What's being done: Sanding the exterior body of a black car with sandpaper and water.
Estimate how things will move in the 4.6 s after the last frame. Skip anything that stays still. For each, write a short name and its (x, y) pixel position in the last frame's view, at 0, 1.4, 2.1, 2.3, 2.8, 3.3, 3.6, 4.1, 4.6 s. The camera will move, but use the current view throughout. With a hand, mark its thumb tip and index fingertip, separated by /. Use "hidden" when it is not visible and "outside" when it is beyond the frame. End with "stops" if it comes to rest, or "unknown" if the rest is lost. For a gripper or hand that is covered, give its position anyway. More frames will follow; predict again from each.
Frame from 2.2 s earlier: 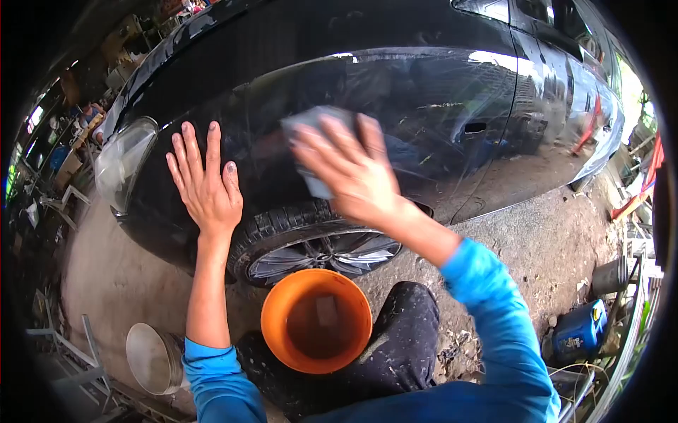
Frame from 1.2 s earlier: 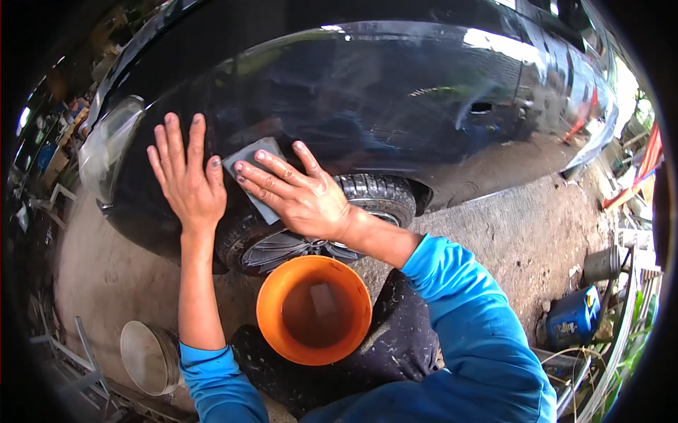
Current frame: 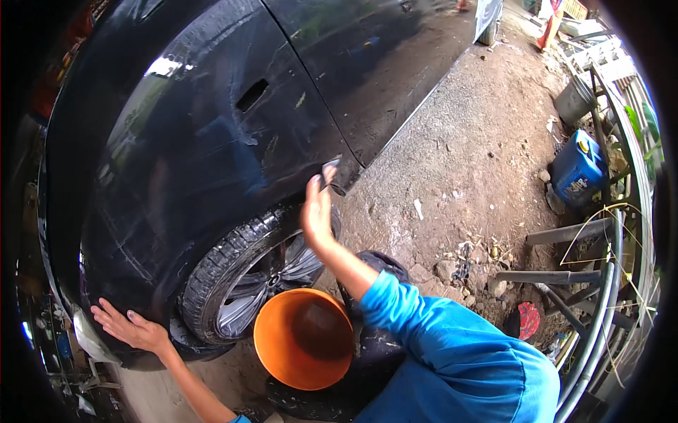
grey sandpaper sheet: (328, 172) (340, 138) (317, 164) (336, 128) (318, 155) (310, 107) (288, 74) (324, 134) (304, 97)
right hand: (319, 173)/(335, 166) (315, 161)/(340, 128) (300, 190)/(320, 155) (316, 148)/(341, 113) (305, 174)/(318, 133) (291, 142)/(303, 94) (271, 118)/(278, 62) (309, 164)/(314, 124) (289, 130)/(294, 83)

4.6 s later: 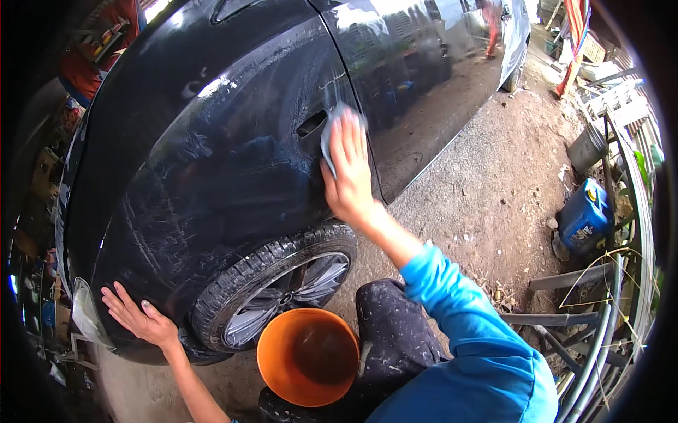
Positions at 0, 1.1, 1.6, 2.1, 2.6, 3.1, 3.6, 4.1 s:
grey sandpaper sheet: (341, 135) (306, 135) (325, 198) (290, 164) (181, 221) (150, 274) (280, 384) (224, 409)
left hand: (141, 301)/(114, 281) (142, 299)/(115, 280) (144, 293)/(117, 273) (142, 298)/(116, 279) (144, 295)/(117, 277) (151, 300)/(126, 283) (277, 387)/(274, 380) (224, 418)/(214, 402)
right hand: (323, 163)/(335, 121) (300, 164)/(295, 116) (317, 222)/(312, 186) (282, 194)/(280, 145) (214, 242)/(164, 228) (186, 295)/(146, 285) (310, 322)/(309, 331) (257, 329)/(259, 340)

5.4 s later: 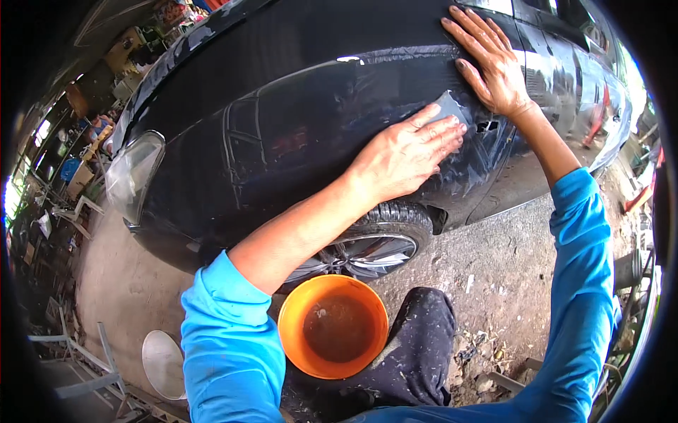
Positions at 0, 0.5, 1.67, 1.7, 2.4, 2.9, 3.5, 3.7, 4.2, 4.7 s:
grey sandpaper sheet: (445, 119) (440, 151) (259, 202) (221, 212) (206, 138) (175, 213) (194, 170) (176, 198) (208, 165) (181, 219)
left hand: (422, 175)/(447, 140) (418, 195)/(445, 167) (293, 232)/(280, 194) (275, 233)/(258, 197) (238, 156)/(204, 121) (194, 192)/(161, 189) (214, 178)/(175, 158) (197, 188)/(162, 180) (230, 177)/(187, 154) (196, 214)/(165, 205)
right hand: (463, 64)/(450, 21) (472, 67)/(461, 23) (495, 59)/(478, 22) (491, 58)/(473, 20) (489, 55)/(470, 21) (490, 54)/(476, 19) stops

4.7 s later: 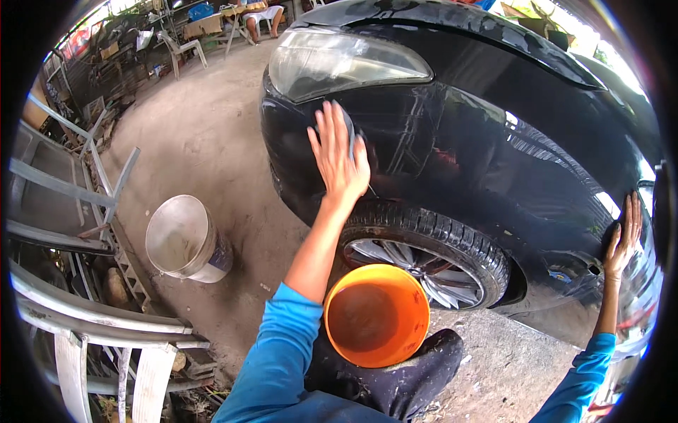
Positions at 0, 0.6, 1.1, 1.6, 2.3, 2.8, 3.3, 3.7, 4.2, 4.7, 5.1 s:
grey sandpaper sheet: (343, 135) (356, 167) (343, 130) (428, 193) (515, 259) (494, 237) (502, 250) (562, 244) (568, 203) (593, 192) (605, 190)
left hand: (363, 144)/(338, 112) (370, 167)/(346, 136) (368, 145)/(341, 113) (449, 231)/(451, 188) (507, 281)/(523, 250) (487, 261)/(500, 229) (496, 272)/(518, 249) (550, 260)/(575, 231) (556, 235)/(584, 206) (591, 218)/(610, 192) (604, 215)/(619, 191)
right hand: (622, 220)/(629, 193) (620, 221)/(628, 194) (621, 221)/(629, 194) (620, 223)/(628, 195) (618, 217)/(625, 190) (618, 218)/(625, 192) (608, 216)/(621, 190) (612, 216)/(622, 193) (616, 240)/(632, 224) (608, 253)/(625, 238) (608, 254)/(626, 240)

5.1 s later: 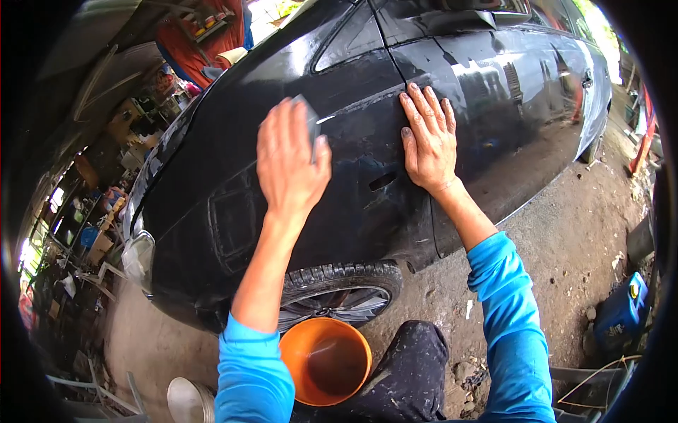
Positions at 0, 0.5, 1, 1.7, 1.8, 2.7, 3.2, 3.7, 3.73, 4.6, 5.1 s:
grey sandpaper sheet: (298, 125) (326, 99) (371, 82) (370, 77) (351, 101) (361, 97) (368, 108) (222, 186) (197, 204) (181, 237) (178, 253)
left hand: (334, 131)/(314, 97) (356, 110)/(331, 77) (383, 95)/(366, 61) (398, 92)/(379, 59) (375, 114)/(362, 77) (383, 123)/(373, 77) (392, 134)/(382, 89) (265, 183)/(239, 151) (243, 193)/(216, 165) (218, 232)/(186, 208) (203, 249)/(170, 236)
right hand: (407, 131)/(402, 95) (400, 132)/(395, 96) (406, 131)/(406, 96) (409, 129)/(413, 91) (411, 132)/(417, 94) (409, 130)/(414, 92) (413, 130)/(420, 93) (420, 130)/(418, 95) (417, 129)/(415, 94) (429, 157)/(422, 127) (333, 353)/(328, 351)

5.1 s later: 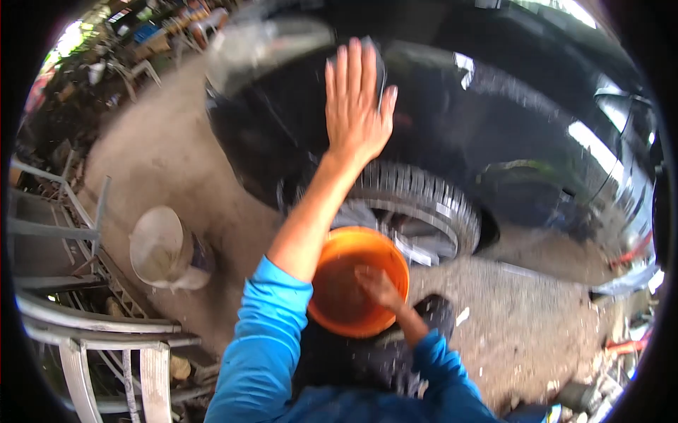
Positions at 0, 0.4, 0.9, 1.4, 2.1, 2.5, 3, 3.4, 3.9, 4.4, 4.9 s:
grey sandpaper sheet: (360, 72) (382, 95) (354, 127) (391, 73) (448, 68) (473, 59) (360, 32) (374, 51) (423, 72) (337, 37) (349, 46)
left hand: (396, 93)/(375, 49) (395, 130)/(388, 85) (381, 151)/(372, 111) (430, 81)/(391, 63) (458, 56)/(412, 43) (484, 58)/(440, 37) (397, 28)/(353, 22) (396, 43)/(352, 44) (422, 58)/(378, 53) (368, 32)/(328, 27) (366, 41)/(327, 29)
right hand: (367, 277)/(361, 271) (370, 276)/(362, 276) (368, 270)/(364, 272) (395, 9)/(386, 16) (439, 1)/outside outside outside stops

